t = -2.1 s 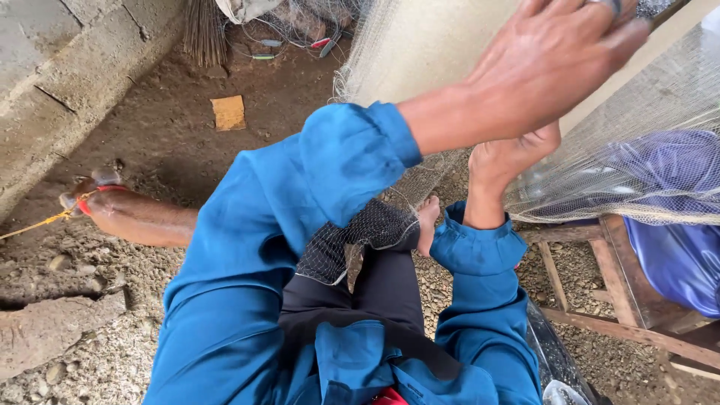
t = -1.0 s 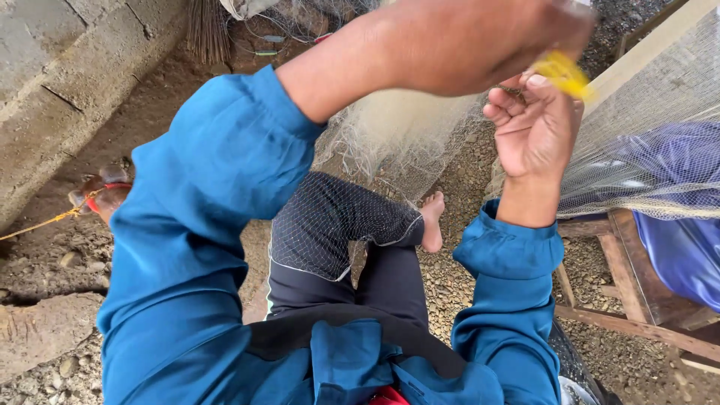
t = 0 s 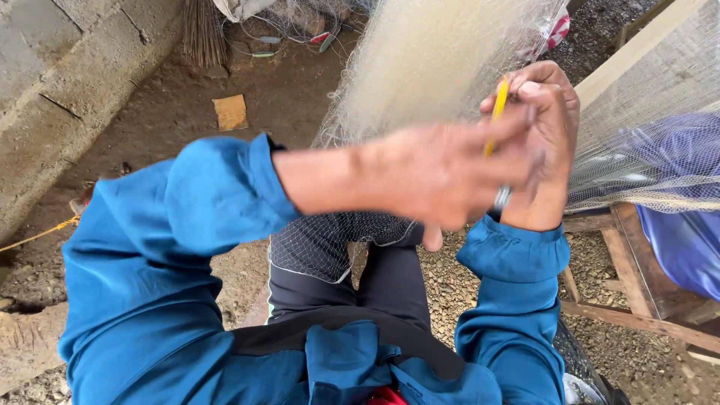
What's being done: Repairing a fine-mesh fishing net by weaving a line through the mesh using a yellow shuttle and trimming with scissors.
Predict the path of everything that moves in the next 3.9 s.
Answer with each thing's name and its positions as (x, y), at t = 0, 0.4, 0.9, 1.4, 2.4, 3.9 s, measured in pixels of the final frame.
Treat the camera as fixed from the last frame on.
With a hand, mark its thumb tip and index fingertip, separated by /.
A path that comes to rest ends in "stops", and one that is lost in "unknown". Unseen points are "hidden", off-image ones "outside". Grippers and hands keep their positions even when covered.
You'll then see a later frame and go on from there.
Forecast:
yellow netting shuttle: (497, 115) (440, 341) (451, 359) (457, 319) (593, 184) (516, 65)
white fine-mesh fishing net: (433, 68) (418, 83) (415, 81) (420, 80) (410, 75) (419, 123)
left hand: (450, 224)/(470, 189) (429, 300)/(427, 312) (434, 344)/(448, 344) (443, 323)/(460, 316) (536, 177)/(582, 154) (525, 54)/(499, 41)
right hand: (522, 90)/(522, 87) (511, 86)/(512, 88) (501, 92)/(501, 91) (518, 97)/(513, 90) (543, 73)/(526, 69) (558, 76)/(521, 87)

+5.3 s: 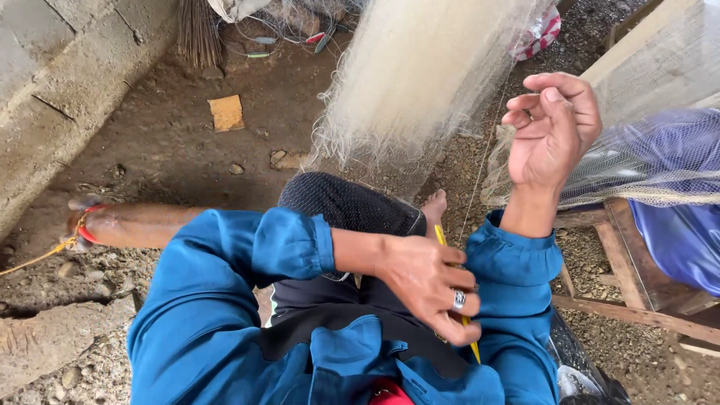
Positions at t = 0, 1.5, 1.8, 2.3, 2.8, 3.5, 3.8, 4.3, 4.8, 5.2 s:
yellow netting shuttle: (458, 295) (453, 344) (392, 231) (464, 58) (458, 54) (440, 69) (443, 73) (445, 84) stops
white fine-mesh fishing net: (419, 79) (407, 68) (418, 62) (454, 83) (477, 60) (469, 69) (468, 73) (470, 76) (465, 75) (472, 73)
left hand: (475, 322)/(475, 325) (439, 341)/(458, 337) (388, 240)/(396, 232) (494, 80)/(482, 40) (493, 75)/(488, 73) (473, 80)/(467, 82) (476, 84)/(470, 87) (476, 93)/(472, 96) stops
right hand: (548, 90)/(542, 86) (530, 61)/(504, 27) (571, 60)/(558, 47) (634, 69)/(606, 57) (642, 67)/(625, 66) (583, 78)/(605, 72) (573, 83)/(554, 75) (539, 88)/(543, 82) (534, 93)/(544, 86) (544, 92)/(546, 90)

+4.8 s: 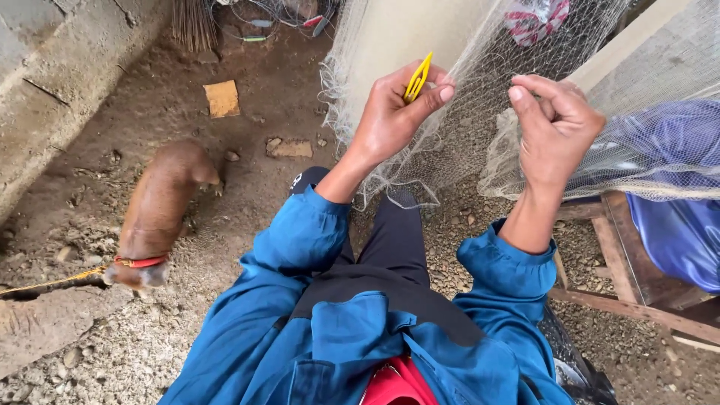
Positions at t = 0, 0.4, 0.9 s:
left hand: (450, 91)/(451, 88) (447, 89)/(449, 84) (441, 83)/(445, 75)
right hand: (514, 85)/(524, 78) (523, 84)/(526, 83) (541, 87)/(535, 64)

